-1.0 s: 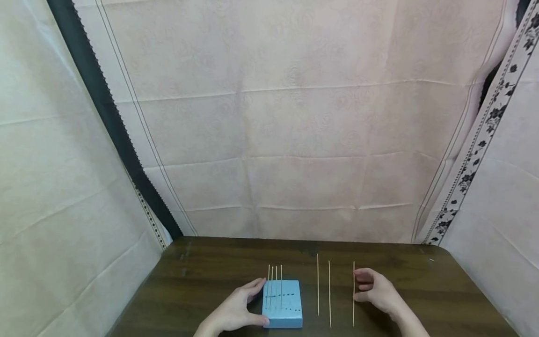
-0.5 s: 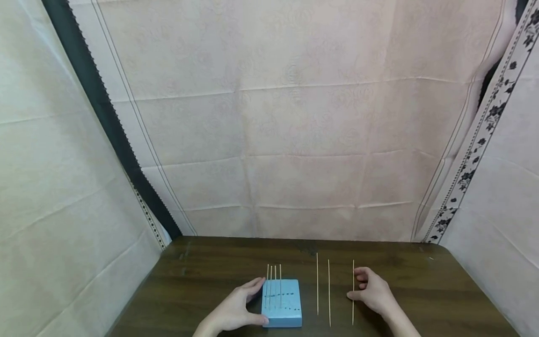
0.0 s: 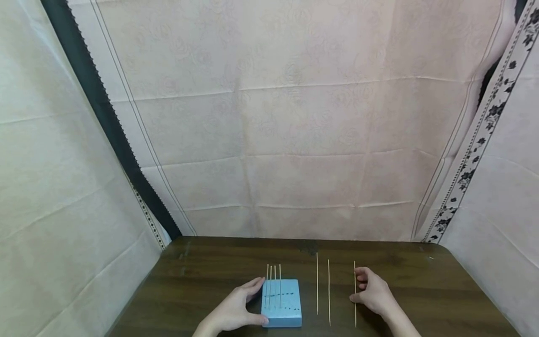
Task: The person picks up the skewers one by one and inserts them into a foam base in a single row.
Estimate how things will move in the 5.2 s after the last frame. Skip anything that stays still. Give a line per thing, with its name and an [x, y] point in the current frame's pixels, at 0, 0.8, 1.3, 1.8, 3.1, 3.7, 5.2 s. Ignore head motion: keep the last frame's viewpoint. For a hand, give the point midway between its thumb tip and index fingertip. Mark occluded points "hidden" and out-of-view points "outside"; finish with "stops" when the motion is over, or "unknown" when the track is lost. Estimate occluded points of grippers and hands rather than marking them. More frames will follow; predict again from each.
thin wooden skewer: [355, 294] [356, 295] [360, 294] [358, 291] [348, 264] [335, 263] [291, 279]
right hand: [350, 284] [354, 285] [356, 282] [354, 279] [339, 262] [325, 269] [285, 288]

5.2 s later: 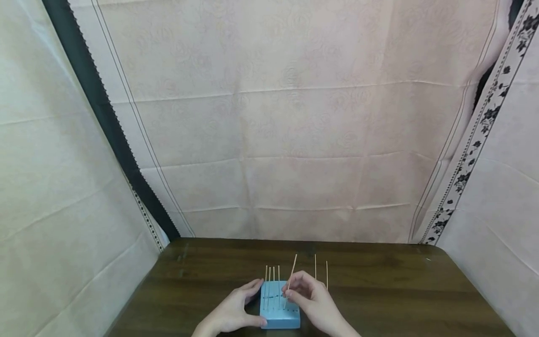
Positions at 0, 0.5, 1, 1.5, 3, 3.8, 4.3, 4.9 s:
right hand: [284, 289] [282, 294] [280, 296] [280, 300] [280, 303] stops

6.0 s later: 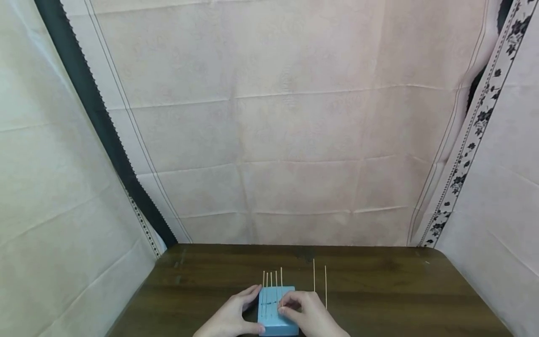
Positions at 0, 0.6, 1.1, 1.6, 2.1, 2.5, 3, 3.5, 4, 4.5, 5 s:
right hand: [277, 311] [276, 311] [276, 309] [276, 310] [283, 312] [310, 299] [322, 298] [323, 293] [320, 291] [325, 292] [333, 296]

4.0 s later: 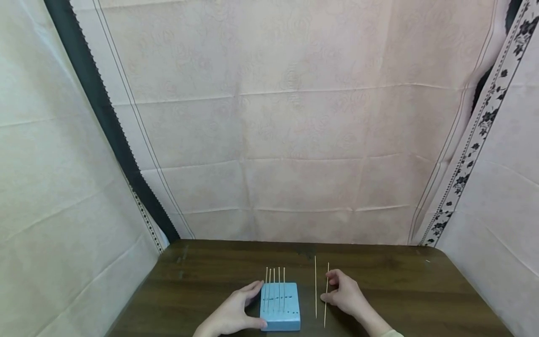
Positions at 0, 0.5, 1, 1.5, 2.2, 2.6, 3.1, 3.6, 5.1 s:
thin wooden skewer: [327, 295] [330, 296] [336, 300] [336, 300] [337, 301] [338, 300] [329, 285] [314, 268] [294, 281]
right hand: [321, 287] [326, 289] [334, 292] [333, 294] [335, 292] [334, 290] [324, 275] [308, 265] [287, 286]

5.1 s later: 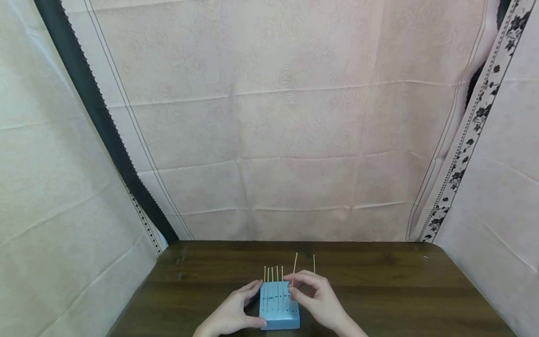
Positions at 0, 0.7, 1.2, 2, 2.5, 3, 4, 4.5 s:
right hand: [285, 285] [284, 287] [283, 288] [281, 291] [282, 293] [282, 295] [285, 305] [284, 304]

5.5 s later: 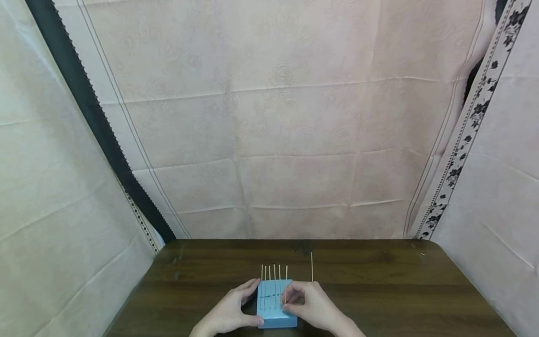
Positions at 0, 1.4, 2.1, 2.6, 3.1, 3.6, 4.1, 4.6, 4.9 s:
right hand: [281, 305] [310, 282] [310, 284] [313, 286] [315, 285] [320, 282] [317, 284] [311, 284] [310, 282]

